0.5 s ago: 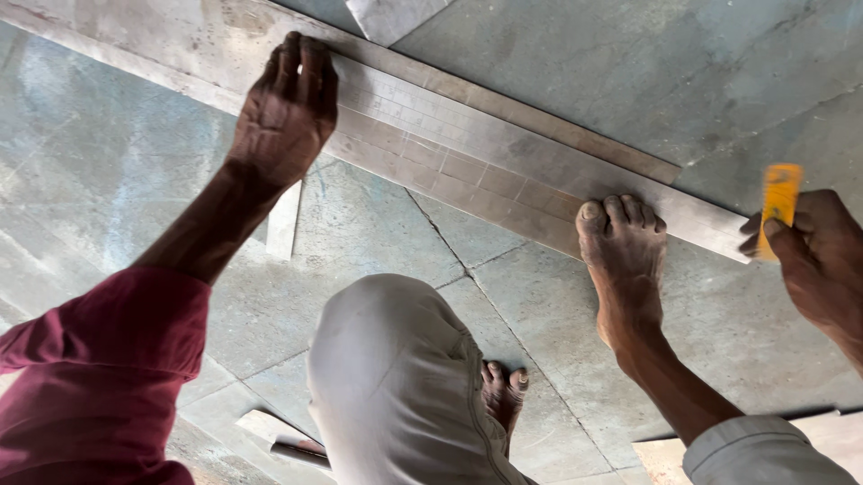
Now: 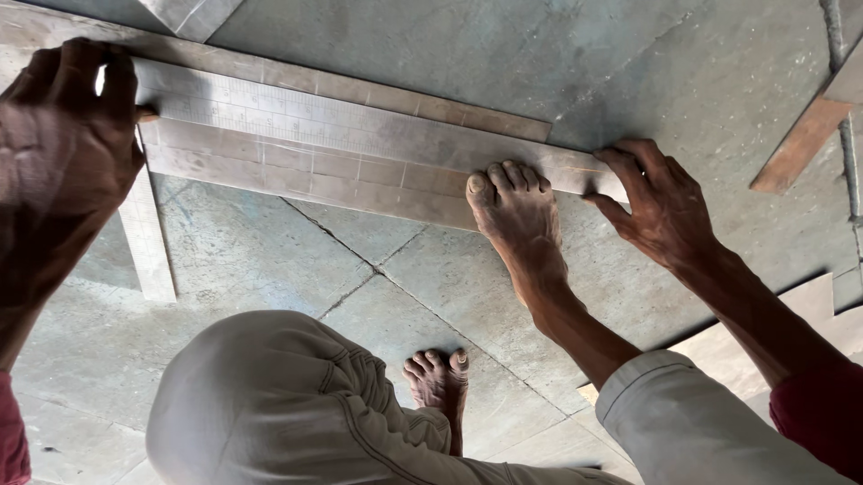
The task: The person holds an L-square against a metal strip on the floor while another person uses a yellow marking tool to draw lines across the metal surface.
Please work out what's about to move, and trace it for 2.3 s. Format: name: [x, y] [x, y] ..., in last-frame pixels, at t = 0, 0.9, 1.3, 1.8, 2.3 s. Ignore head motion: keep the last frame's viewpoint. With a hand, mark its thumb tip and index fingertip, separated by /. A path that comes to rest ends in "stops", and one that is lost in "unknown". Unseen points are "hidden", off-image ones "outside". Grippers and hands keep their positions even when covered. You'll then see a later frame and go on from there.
yellow utility knife: [637, 145] [541, 122] [249, 62] [558, 86] hidden
long steel ruler: [378, 133] [399, 113] [388, 123] [396, 108] [377, 107]
left hand: [166, 98]/[120, 67] [135, 65]/[139, 32] [102, 56]/[107, 38] [104, 40]/[114, 18] [86, 43]/[82, 32]
right hand: [590, 199]/[606, 156] [558, 122]/[553, 100] [298, 63]/[240, 39] [449, 69]/[406, 26] [475, 163]/[473, 161]

